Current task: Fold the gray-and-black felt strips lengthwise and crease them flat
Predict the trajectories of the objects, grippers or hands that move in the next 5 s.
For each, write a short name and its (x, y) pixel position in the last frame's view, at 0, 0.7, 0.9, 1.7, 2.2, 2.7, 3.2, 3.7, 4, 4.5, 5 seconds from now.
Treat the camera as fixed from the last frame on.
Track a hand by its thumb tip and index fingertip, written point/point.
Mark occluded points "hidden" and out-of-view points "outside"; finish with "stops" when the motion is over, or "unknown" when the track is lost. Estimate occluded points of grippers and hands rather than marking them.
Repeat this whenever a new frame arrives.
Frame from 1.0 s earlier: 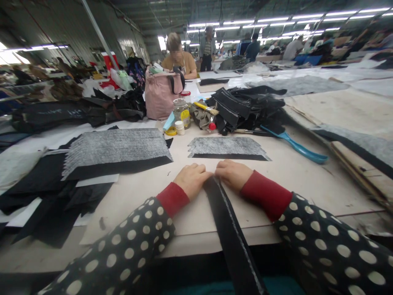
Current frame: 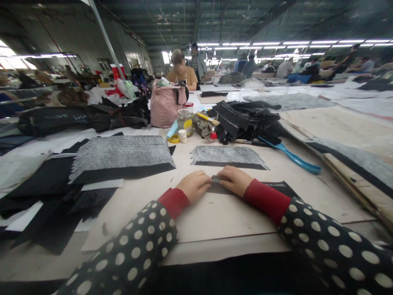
gray-and-black felt strip: (244, 188) (244, 188) (244, 189) (245, 190) (240, 191) (237, 191) (226, 180) (219, 183) (221, 179) (240, 97) (256, 103)
left hand: (210, 185)/(212, 184) (211, 178)/(214, 179) (210, 178)/(213, 175) (213, 184)/(211, 184) (216, 179)/(215, 182) (215, 178)/(216, 182) (206, 169)/(207, 173) (212, 175)/(214, 178) (208, 171)/(209, 175) (205, 172)/(213, 169) (224, 173)/(228, 173)
right hand: (220, 182)/(217, 180) (220, 181)/(215, 178) (221, 182)/(215, 179) (218, 185)/(219, 185) (218, 186)/(221, 180) (219, 179)/(218, 182) (240, 173)/(239, 177) (224, 175)/(224, 180) (238, 171)/(237, 176) (260, 85)/(257, 83) (254, 149)/(249, 152)

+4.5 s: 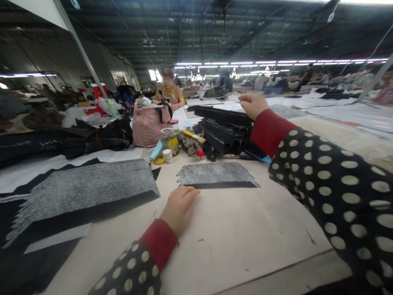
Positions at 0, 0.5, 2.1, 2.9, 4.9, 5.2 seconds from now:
gray-and-black felt strip: (222, 115) (237, 122) stops
gray-and-black felt strip: (219, 183) (219, 183) (18, 94) (204, 215) stops
gray-and-black felt strip: (92, 211) (92, 211) (92, 211) (92, 211) hidden outside
left hand: (194, 201)/(201, 195) (214, 199)/(218, 198) (26, 111)/(34, 108) (147, 204)/(151, 204) (4, 276)/(30, 244) (208, 290)/(210, 259)
right hand: (240, 105)/(237, 102) (242, 168)/(238, 170) (232, 182)/(229, 178) (241, 163)/(235, 159) (147, 187)/(142, 211) (205, 271)/(208, 263)

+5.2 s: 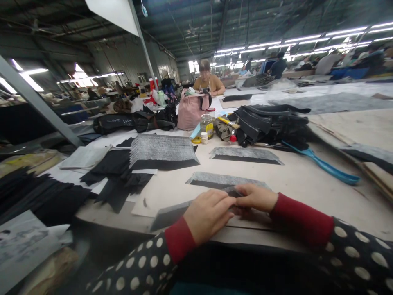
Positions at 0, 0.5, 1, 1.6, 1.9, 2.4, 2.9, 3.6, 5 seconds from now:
gray-and-black felt strip: (227, 182) (227, 182) (227, 182) (227, 182) (227, 182) (227, 182) (227, 182) (227, 182) (244, 174)
gray-and-black felt strip: (206, 205) (235, 167) (231, 180) (230, 185) (226, 184) (226, 184) (226, 184) (235, 184) (222, 186)
left hand: (230, 212)/(234, 199) (197, 166)/(197, 167) (194, 175)/(190, 177) (194, 180)/(190, 181) (195, 180)/(191, 180) (194, 180)/(191, 176) (191, 181)/(194, 178) (225, 184)/(231, 184) (261, 190)/(264, 185)
right hand: (230, 203)/(232, 204) (272, 177)/(272, 185) (264, 183)/(273, 193) (263, 187)/(271, 193) (264, 187)/(272, 193) (264, 189)/(270, 194) (270, 193)/(263, 192) (264, 197)/(258, 189) (273, 193)/(265, 191)

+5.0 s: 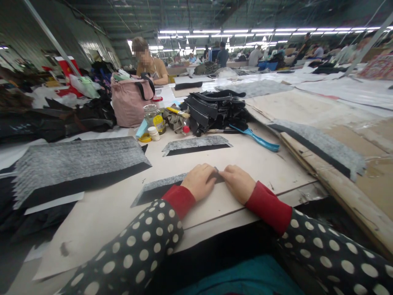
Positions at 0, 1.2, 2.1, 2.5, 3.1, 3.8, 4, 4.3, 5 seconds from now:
gray-and-black felt strip: (178, 179) (177, 178) (183, 175) (183, 174) (201, 169) (201, 171) (204, 169) (201, 170) (194, 173)
gray-and-black felt strip: (178, 187) (179, 183) (188, 181) (189, 180) (203, 176) (205, 177) (203, 177) (200, 178) (195, 180)
left hand: (214, 179)/(217, 173) (215, 178)/(213, 163) (208, 169)/(213, 167) (208, 171)/(213, 171) (205, 168)/(211, 165) (204, 170)/(211, 170) (196, 170)/(203, 167) (192, 172)/(199, 170) (181, 175)/(188, 171)
right hand: (225, 178)/(220, 178) (226, 171)/(223, 174) (224, 167)/(216, 165) (224, 168)/(216, 170) (226, 167)/(218, 162) (212, 173)/(216, 172) (213, 173)/(216, 172) (213, 172)/(203, 169) (203, 174)/(197, 172)

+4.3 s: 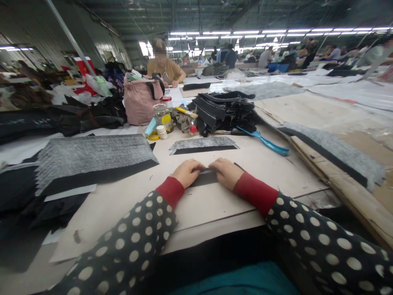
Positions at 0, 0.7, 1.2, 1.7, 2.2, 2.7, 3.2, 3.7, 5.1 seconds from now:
gray-and-black felt strip: (207, 170) (201, 172) (197, 172) (213, 191) (229, 204) (230, 203) (227, 208) (229, 207) (230, 209)
gray-and-black felt strip: (206, 178) (201, 180) (198, 180) (212, 199) (223, 208) (224, 208) (222, 212) (224, 212) (225, 214)
left hand: (198, 172)/(205, 170) (187, 174)/(194, 170) (184, 178)/(191, 168) (182, 173)/(184, 155) (182, 168)/(183, 156) (186, 175)/(191, 168) (182, 173)/(188, 173) (176, 176)/(182, 178) (193, 176)/(197, 175)
right hand: (219, 173)/(209, 169) (209, 174)/(203, 172) (205, 177)/(200, 176) (216, 194)/(210, 188) (195, 177)/(191, 171) (195, 171)/(191, 169) (198, 172)/(192, 172) (199, 175)/(192, 177) (205, 172)/(199, 175)

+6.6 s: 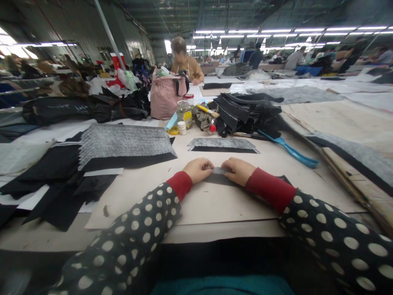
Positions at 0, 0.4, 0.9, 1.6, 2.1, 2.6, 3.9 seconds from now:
gray-and-black felt strip: (236, 176) (237, 176) (240, 176) (248, 183) (249, 209) (238, 208) (227, 213)
gray-and-black felt strip: (235, 181) (233, 182) (236, 181) (246, 190) (243, 212) (232, 211) (221, 216)
right hand: (228, 174)/(223, 170) (228, 174)/(222, 172) (228, 176)/(224, 176) (241, 188)/(246, 183) (219, 173)/(226, 178) (219, 160)/(217, 159) (218, 164)/(216, 166)

